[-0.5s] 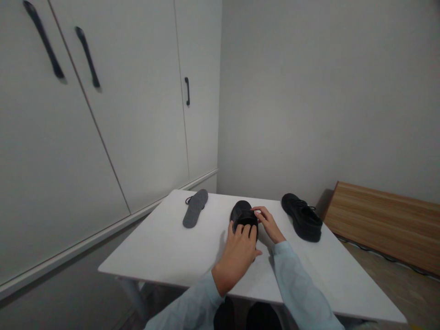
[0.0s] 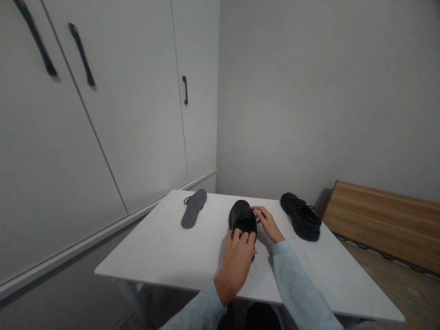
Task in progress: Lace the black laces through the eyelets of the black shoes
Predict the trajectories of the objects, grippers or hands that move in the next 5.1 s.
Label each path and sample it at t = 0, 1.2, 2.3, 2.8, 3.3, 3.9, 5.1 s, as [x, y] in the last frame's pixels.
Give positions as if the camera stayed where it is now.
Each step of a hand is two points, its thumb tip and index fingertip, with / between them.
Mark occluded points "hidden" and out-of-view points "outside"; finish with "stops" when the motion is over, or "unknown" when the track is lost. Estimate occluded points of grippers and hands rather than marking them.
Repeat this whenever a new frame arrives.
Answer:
black leather shoe: [243, 228] [220, 207] [190, 205] stops
black leather shoe: [301, 217] [301, 217] [301, 217] [301, 217] [301, 217] [300, 214] [279, 212]
black shoelace: [305, 206] [305, 206] [305, 206] [305, 206] [305, 206] hidden [283, 202]
left hand: [254, 252]/[254, 235] [225, 220]/[227, 209] [193, 215]/[196, 207] [226, 219]/[228, 211] [245, 233]/[248, 232] [241, 231]/[244, 232] [235, 226]/[239, 226]
right hand: [255, 210]/[250, 208] [256, 218]/[252, 217] [256, 219]/[251, 219] [256, 220]/[252, 220] [259, 217]/[256, 216] [295, 212]/[295, 206] [282, 210]/[281, 207]

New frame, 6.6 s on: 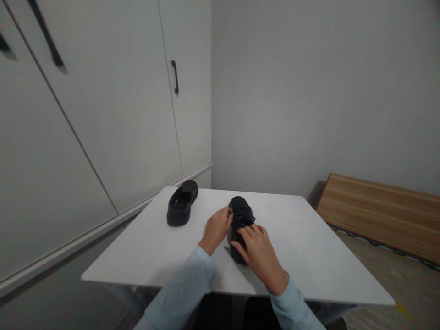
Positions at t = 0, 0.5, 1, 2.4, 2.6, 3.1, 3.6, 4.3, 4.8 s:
black shoelace: [243, 215] [243, 214] [244, 213] [250, 212] [253, 214] [254, 216] [244, 212] stops
left hand: [231, 215]/[232, 214] [231, 212]/[234, 213] [233, 214]/[235, 214] [244, 218]/[244, 210] [243, 218]/[244, 210] [244, 216]/[243, 213] [226, 202]/[227, 202] [244, 219]/[242, 214] [243, 217]/[242, 215]
right hand: [235, 240]/[237, 238] [253, 205]/[250, 206] [248, 218]/[248, 211] [262, 204]/[260, 206] [267, 202]/[266, 207] [266, 203]/[267, 207] [250, 215]/[248, 211] [249, 216]/[246, 213] [248, 218]/[246, 214]

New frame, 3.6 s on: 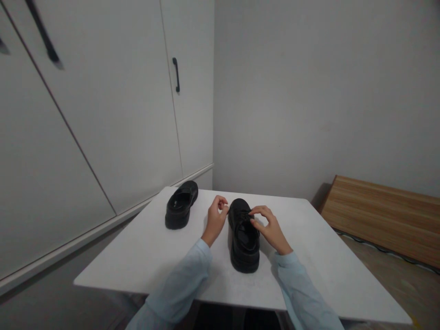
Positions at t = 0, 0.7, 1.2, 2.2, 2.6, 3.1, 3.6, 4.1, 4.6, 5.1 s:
black shoelace: [245, 216] [247, 218] [246, 218] [247, 218] [247, 218] [249, 217] [257, 229] [253, 228] [251, 224] [250, 221]
left hand: [227, 205]/[227, 205] [245, 223]/[244, 218] [244, 221]/[243, 219] [244, 221]/[245, 218] [244, 220]/[244, 218] [240, 221]/[242, 218] [239, 223]/[242, 225] [239, 211]/[242, 219] [243, 215]/[246, 210] [244, 216]/[247, 213]
right hand: [252, 219]/[250, 215] [250, 220]/[247, 217] [249, 222]/[247, 218] [250, 219]/[250, 216] [249, 220]/[249, 218] [257, 211]/[255, 212] [282, 203]/[268, 208] [260, 212]/[259, 216] [250, 217]/[250, 218] [249, 212]/[250, 215]

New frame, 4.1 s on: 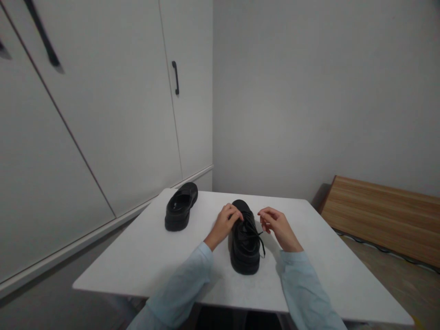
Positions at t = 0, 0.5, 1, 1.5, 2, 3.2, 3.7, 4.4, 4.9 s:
black shoelace: [253, 229] [251, 225] [250, 222] [249, 220] [252, 221] [253, 221] [254, 217] [249, 221] [245, 220]
left hand: [240, 212]/[242, 220] [243, 216]/[246, 211] [244, 218]/[247, 214] [243, 217]/[247, 214] [243, 217]/[246, 214] [242, 217]/[246, 214] [242, 217]/[246, 214] [240, 214]/[238, 215] [241, 216]/[239, 218]
right hand: [260, 213]/[259, 217] [250, 218]/[251, 219] [249, 213]/[250, 216] [246, 213]/[247, 208] [253, 210]/[251, 209] [255, 215]/[257, 216] [258, 214]/[260, 215] [254, 217]/[251, 205] [250, 224]/[245, 210]

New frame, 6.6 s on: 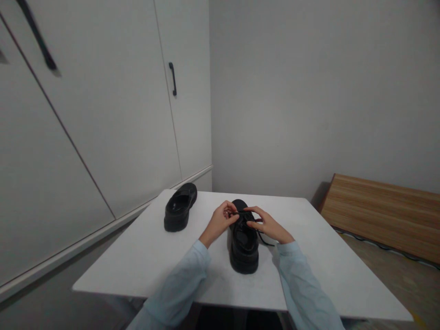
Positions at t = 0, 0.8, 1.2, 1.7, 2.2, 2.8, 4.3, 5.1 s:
left hand: [239, 216]/[235, 211] [229, 209]/[228, 206] [226, 203]/[223, 201] [227, 203]/[223, 200] [227, 201]/[232, 214] [233, 209]/[235, 209] [237, 212]/[243, 211] [237, 211]/[243, 210]
right hand: [248, 223]/[244, 210] [248, 223]/[244, 210] [248, 223]/[244, 210] [248, 223]/[244, 210] [248, 224]/[245, 210] [251, 217]/[250, 215] [251, 208]/[252, 210] [251, 209]/[253, 208]

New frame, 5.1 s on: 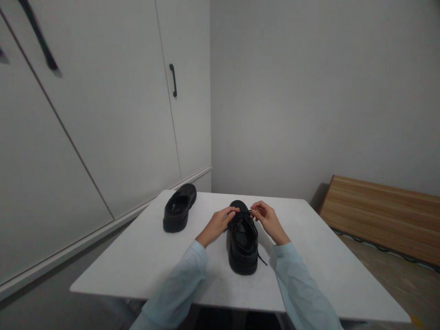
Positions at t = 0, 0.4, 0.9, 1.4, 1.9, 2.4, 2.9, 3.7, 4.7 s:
right hand: [251, 210]/[252, 210] [252, 213]/[250, 213] [251, 216]/[252, 217] [254, 215]/[256, 216] [260, 209]/[261, 208] [263, 205]/[266, 205] [263, 204]/[265, 205] [245, 227]/[245, 208] [244, 225]/[244, 209]

